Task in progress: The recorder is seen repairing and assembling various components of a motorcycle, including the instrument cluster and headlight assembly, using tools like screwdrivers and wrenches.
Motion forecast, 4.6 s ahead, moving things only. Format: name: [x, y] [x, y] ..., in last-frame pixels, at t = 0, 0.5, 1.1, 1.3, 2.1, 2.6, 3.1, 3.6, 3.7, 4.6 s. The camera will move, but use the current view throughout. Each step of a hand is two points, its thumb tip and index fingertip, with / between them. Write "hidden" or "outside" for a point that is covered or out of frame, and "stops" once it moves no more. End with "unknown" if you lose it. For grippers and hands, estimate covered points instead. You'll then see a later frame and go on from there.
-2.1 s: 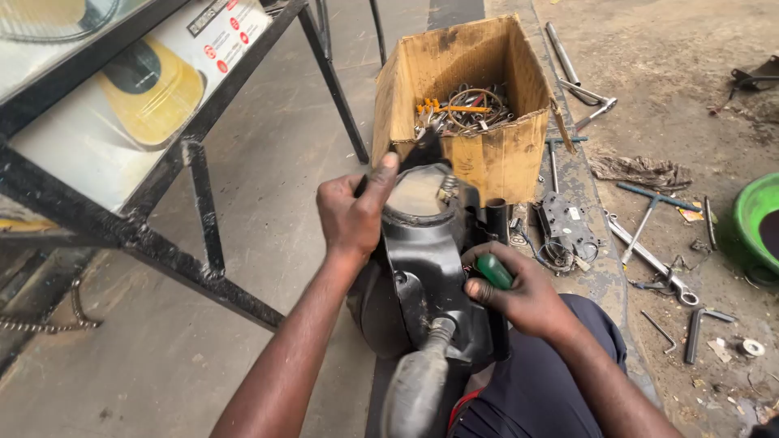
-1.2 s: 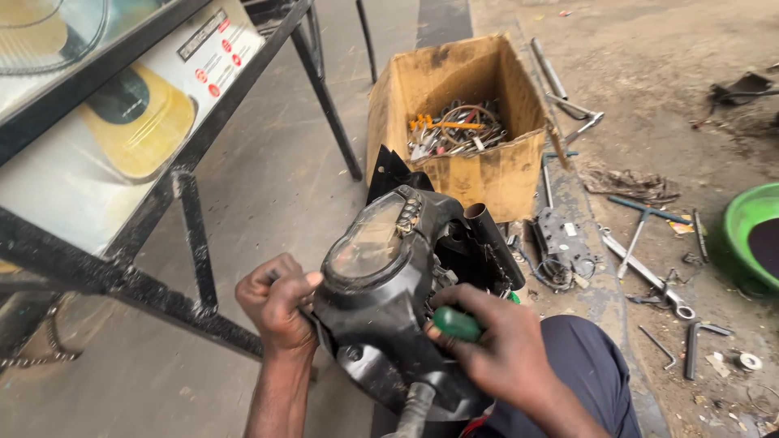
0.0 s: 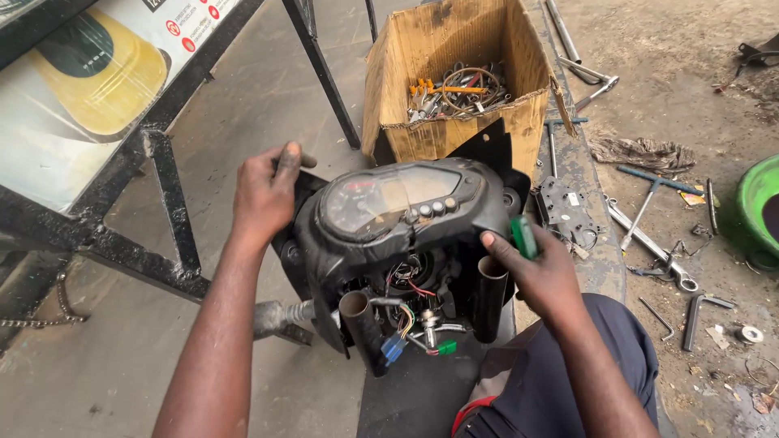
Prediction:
black motorcycle headlight and instrument cluster assembly: [402, 243] [455, 224] [406, 226] [403, 227] [393, 233] [421, 250] [423, 239] [423, 240] [425, 239] [421, 250]
green-handled screwdriver: [522, 238] [554, 253] [565, 239] [534, 250] [486, 214] [581, 231] [568, 299] [568, 300] [566, 303] [516, 307]
left hand: [299, 145]/[306, 166] [417, 87]/[415, 84] [299, 174]/[297, 178] [333, 218]/[285, 216] [392, 251]/[393, 264] [381, 251]/[399, 259] [393, 250]/[409, 251] [391, 246]/[409, 265] [391, 247]/[408, 257] [430, 272]/[420, 297]
right hand: [487, 241]/[499, 248] [499, 269]/[520, 261] [514, 264]/[529, 260] [500, 280]/[514, 228] [462, 227]/[468, 204] [585, 180]/[559, 208] [593, 311]/[623, 300] [596, 312]/[627, 304] [594, 318]/[621, 310] [528, 296]/[565, 337]

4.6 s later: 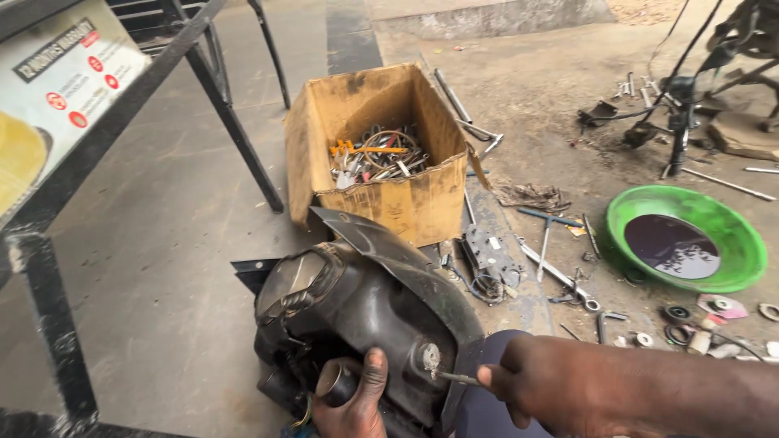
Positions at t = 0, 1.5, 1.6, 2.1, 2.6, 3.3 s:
black motorcycle headlight and instrument cluster assembly: [365, 328] [350, 332] [343, 327] [356, 325] [357, 316] [366, 350]
green-handled screwdriver: [472, 381] [467, 368] [462, 360] [475, 348] [487, 336] [439, 332]
left hand: [376, 351]/[368, 380] [370, 346]/[368, 357] [368, 343]/[368, 371] [394, 351]/[382, 354] [383, 321]/[371, 335] [361, 292]/[360, 288]
right hand: [482, 369]/[520, 403] [476, 359]/[521, 393] [468, 353]/[525, 379] [491, 354]/[505, 343] [496, 341]/[514, 351] [440, 338]/[475, 350]

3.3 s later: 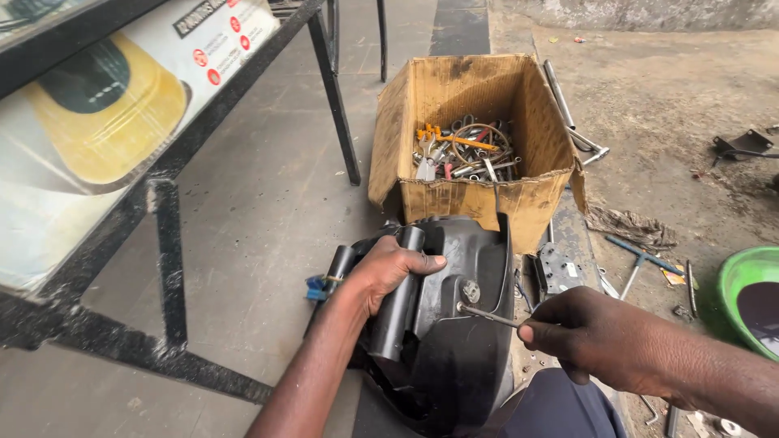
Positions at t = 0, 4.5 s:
black motorcycle headlight and instrument cluster assembly: [432, 319] [387, 241]
green-handled screwdriver: [511, 324] [533, 345]
left hand: [440, 263]/[437, 259] [373, 238]/[362, 227]
right hand: [513, 331]/[544, 353] outside

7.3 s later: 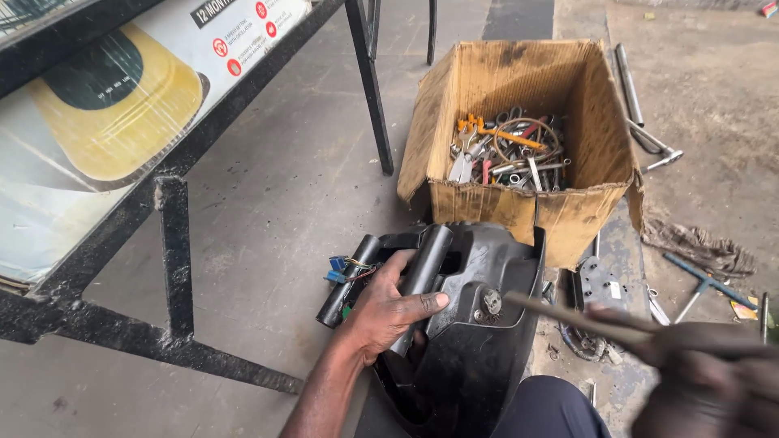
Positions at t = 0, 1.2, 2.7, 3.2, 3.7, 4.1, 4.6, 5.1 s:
black motorcycle headlight and instrument cluster assembly: [450, 322] [437, 333] hidden [485, 260] [449, 318] [448, 319] [448, 305] [449, 304]
long metal rod: hidden [654, 360] hidden hidden hidden [698, 356] [637, 330] [650, 324]

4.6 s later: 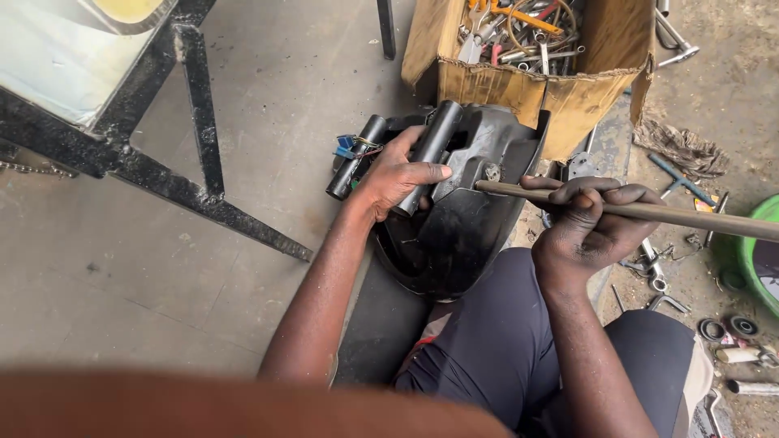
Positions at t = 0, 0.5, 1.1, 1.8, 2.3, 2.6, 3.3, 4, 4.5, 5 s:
green-handled screwdriver: hidden hidden hidden hidden hidden hidden hidden hidden [543, 292] [634, 225]
long metal rod: [639, 211] [654, 203] [655, 216] [663, 211] [655, 187] [651, 183] [638, 190] [595, 288] hidden hidden
right hand: [589, 193]/[609, 200] [602, 181]/[625, 191] [615, 197]/[640, 201] [597, 186]/[614, 188] [578, 173]/[593, 178] [570, 172]/[585, 173] [540, 180]/[552, 181] [585, 297]/[590, 293] [546, 303]/[555, 301] [630, 236]/[649, 236]

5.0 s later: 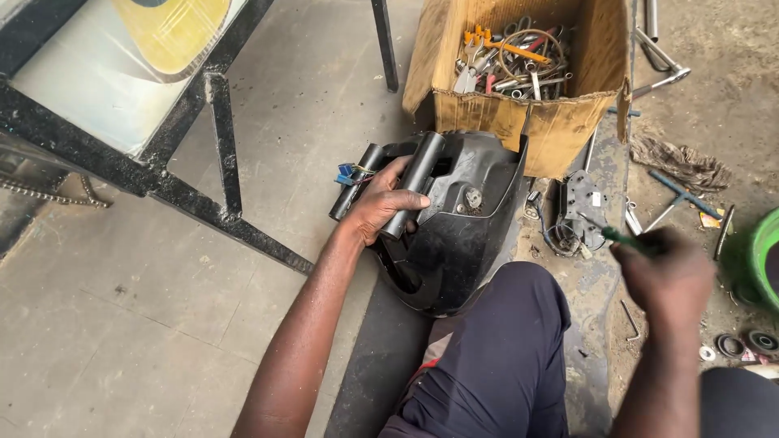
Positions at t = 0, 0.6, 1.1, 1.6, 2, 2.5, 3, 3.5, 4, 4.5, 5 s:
green-handled screwdriver: [618, 237] [533, 232] [521, 226] [504, 214] [499, 206] [516, 207] [516, 210] [531, 228] [529, 228] [523, 211] [514, 218]
left hand: [427, 205]/[423, 160] [428, 205]/[421, 161] [426, 206]/[422, 162] [429, 215]/[423, 164] [425, 217]/[428, 170] [430, 214]/[430, 173] [431, 211]/[433, 171] [433, 213]/[435, 171] [433, 214]/[436, 171] [434, 216]/[434, 169] [432, 215]/[441, 167]
right hand: [616, 248]/[636, 248] [552, 248]/[554, 230] [532, 239]/[537, 220] [615, 215]/[565, 230] [590, 179]/[566, 219] [563, 185]/[536, 190] [518, 215]/[535, 225] [527, 239]/[538, 230] [520, 239]/[533, 227] [516, 225]/[533, 220] [517, 213]/[557, 239]

